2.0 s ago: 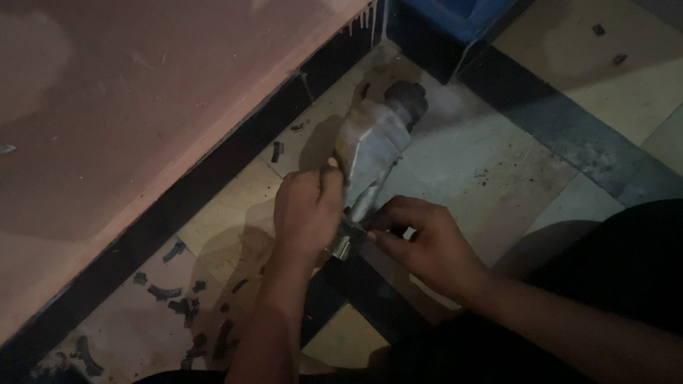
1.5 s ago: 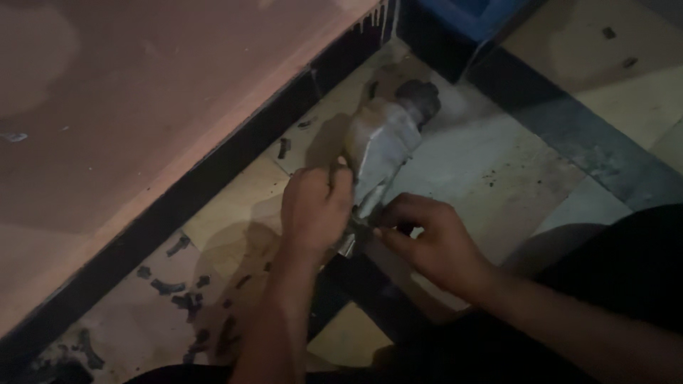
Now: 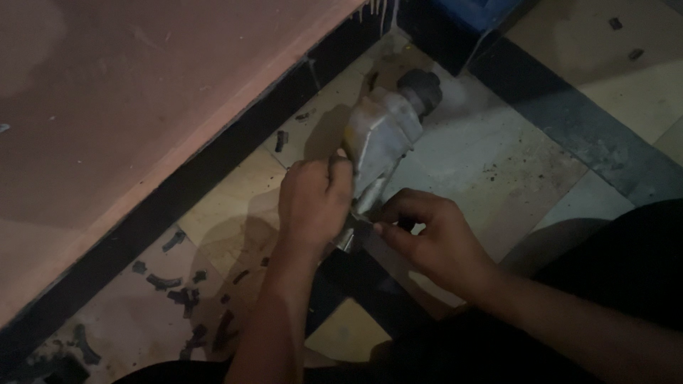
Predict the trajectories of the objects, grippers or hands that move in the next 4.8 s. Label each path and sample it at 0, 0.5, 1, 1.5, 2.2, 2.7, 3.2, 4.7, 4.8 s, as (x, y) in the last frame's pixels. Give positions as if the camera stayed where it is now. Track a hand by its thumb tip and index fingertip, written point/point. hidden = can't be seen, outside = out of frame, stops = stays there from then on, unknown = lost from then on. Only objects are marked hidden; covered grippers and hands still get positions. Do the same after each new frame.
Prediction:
left hand: (341, 157)/(344, 201) (341, 155)/(342, 199) (342, 156)/(342, 199) (340, 153)/(342, 191) (342, 148)/(341, 179) (343, 158)/(344, 199) (339, 157)/(343, 200) (339, 156)/(338, 192) (340, 158)/(339, 193)
right hand: (377, 232)/(379, 231) (377, 232)/(381, 232) (375, 225)/(378, 224) (379, 231)/(382, 228) (370, 241)/(372, 237) (374, 233)/(377, 228) (378, 230)/(381, 227) (373, 219)/(376, 218) (373, 219)/(373, 217)

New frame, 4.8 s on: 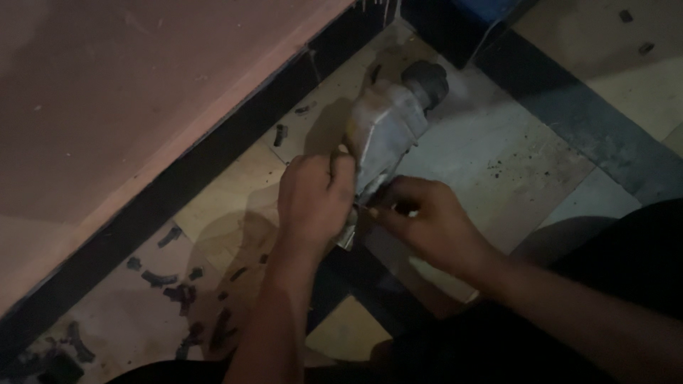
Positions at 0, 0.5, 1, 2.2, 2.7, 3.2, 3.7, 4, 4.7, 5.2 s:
orange-handled knife: (364, 208) (363, 209) (403, 186) (463, 212) stops
left hand: (342, 152)/(340, 188) (344, 148)/(340, 174) (337, 152)/(334, 179) (331, 145)/(346, 187) (332, 147)/(343, 166) (332, 142)/(345, 170) (332, 140)/(340, 162) (334, 144)/(349, 179) (332, 139)/(340, 166) (332, 143)/(337, 173)
right hand: (375, 215)/(375, 214) (372, 217)/(373, 217) (412, 191)/(415, 192) (386, 241)/(367, 220) (373, 264)/(354, 204) (373, 208)/(362, 198) (379, 213)/(364, 205) (378, 201)/(365, 202) (377, 216)/(359, 199) (374, 214)/(364, 197)

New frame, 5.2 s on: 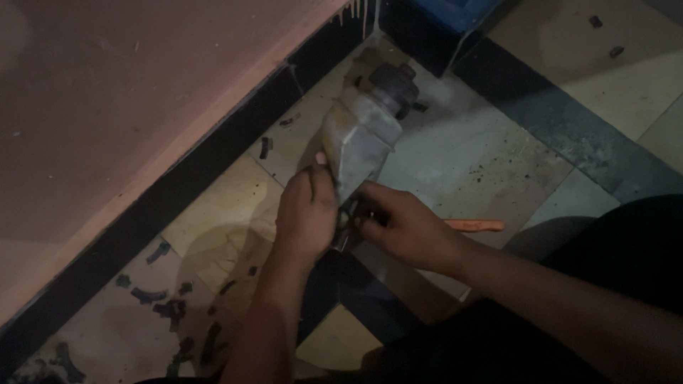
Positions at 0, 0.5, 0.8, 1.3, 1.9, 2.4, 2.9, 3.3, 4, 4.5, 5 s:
brake master cylinder with plastic reservoir: (361, 148) (361, 146) (361, 147) (360, 151) (362, 147) (363, 148) (363, 143) (341, 141) (328, 131) (335, 128) (340, 129)
orange-handled knife: (445, 224) (445, 224) (445, 224) (445, 224) (445, 224) (445, 224) (436, 203) (429, 186) (417, 189) (395, 239) (395, 240)
left hand: (318, 157)/(325, 185) (318, 157)/(324, 175) (316, 156)/(322, 178) (316, 154)/(325, 178) (320, 154)/(330, 178) (321, 157)/(333, 185) (320, 157)/(333, 193) (325, 146)/(336, 168) (327, 149)/(346, 164) (350, 151)/(349, 167) (356, 151)/(354, 169)
right hand: (361, 226)/(351, 209) (366, 225)/(350, 200) (362, 227)/(351, 212) (360, 238)/(345, 222) (363, 230)/(348, 220) (362, 243)/(352, 227) (466, 229)/(454, 212) (447, 201)/(460, 204) (430, 202)/(438, 206) (398, 243)/(395, 254) (396, 246)/(400, 264)

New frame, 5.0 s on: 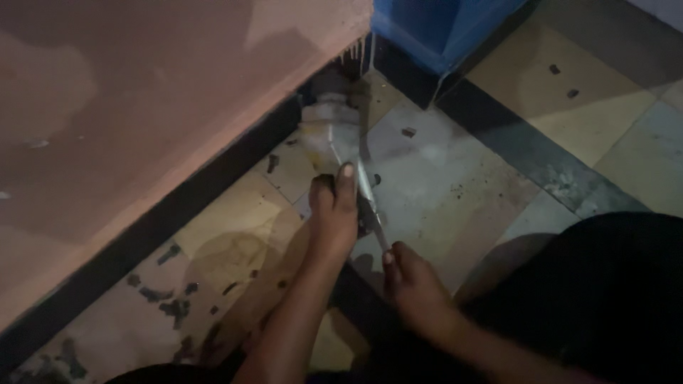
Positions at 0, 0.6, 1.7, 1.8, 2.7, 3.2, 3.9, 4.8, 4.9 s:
brake master cylinder with plastic reservoir: (337, 149) (360, 136) (338, 157) (337, 152) (341, 158) (340, 160) (341, 157) (346, 157) (341, 157)
orange-handled knife: (384, 244) (402, 219) (400, 230) (401, 235) (416, 240) (408, 237) (435, 194) (441, 232) (437, 235)
left hand: (351, 168)/(349, 185) (386, 175)/(348, 160) (373, 213)/(355, 205) (373, 210)/(339, 194) (377, 215)/(356, 193) (379, 212)/(353, 183) (376, 213)/(349, 194) (355, 214)/(342, 196) (351, 213)/(329, 183)
right hand: (385, 254)/(389, 272) (401, 230)/(401, 225) (404, 234)/(410, 239) (398, 243)/(404, 248) (410, 232)/(411, 236) (406, 240)/(409, 239) (434, 207)/(431, 209) (455, 236)/(447, 230) (455, 238)/(440, 229)

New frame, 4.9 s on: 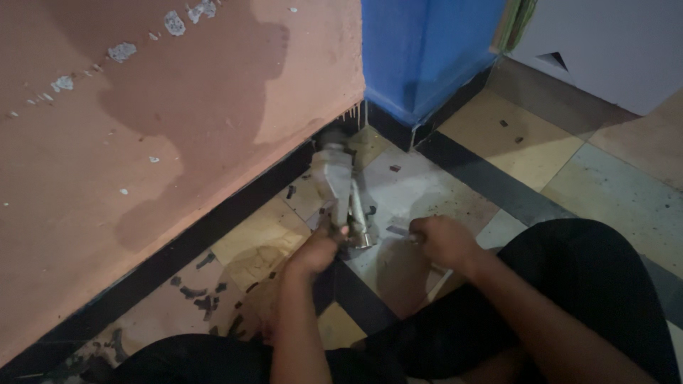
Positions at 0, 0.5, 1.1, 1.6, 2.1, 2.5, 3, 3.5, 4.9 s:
brake master cylinder with plastic reservoir: (338, 187) (344, 188) (345, 186) (370, 210) (380, 207) (380, 205) (378, 202) (377, 199) (339, 171)
orange-handled knife: (407, 233) (384, 233) (396, 215) (401, 216) (405, 216) (400, 215) (397, 211) (394, 208) (443, 195)
left hand: (346, 226)/(330, 208) (318, 227)/(310, 204) (314, 214)/(314, 199) (322, 212)/(317, 192) (360, 209)/(332, 194) (360, 211)/(333, 195) (359, 208)/(332, 195) (355, 208)/(332, 193) (349, 185)/(310, 158)
right hand: (424, 242)/(414, 238) (398, 243)/(390, 233) (404, 227)/(403, 223) (412, 223)/(412, 221) (418, 235)/(419, 226) (417, 229)/(412, 221) (414, 227)/(411, 222) (414, 226)/(415, 223) (389, 192)/(383, 187)

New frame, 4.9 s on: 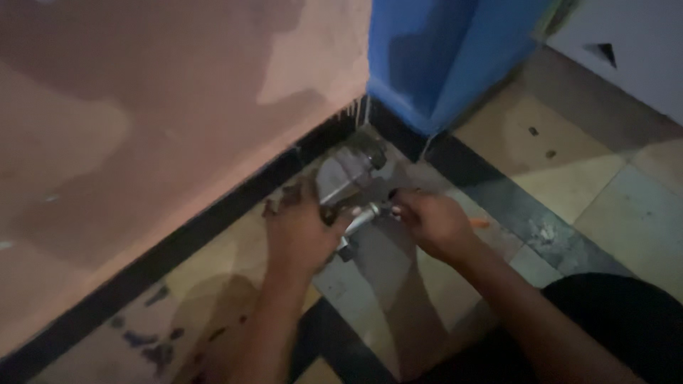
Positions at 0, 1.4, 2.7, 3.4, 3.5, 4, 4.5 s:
brake master cylinder with plastic reservoir: (347, 189) (354, 192) (358, 201) stops
orange-handled knife: (473, 223) (429, 208) (445, 207) stops
left hand: (358, 207)/(311, 171) (352, 241)/(330, 183) (353, 247)/(335, 187) (351, 248)/(334, 189) (351, 248)/(334, 183) (353, 244)/(337, 171) (352, 243)/(336, 178)
right hand: (405, 214)/(399, 206) (382, 243)/(378, 243) (381, 225)/(382, 224) (381, 227)/(379, 223) (382, 227)/(382, 224) stops

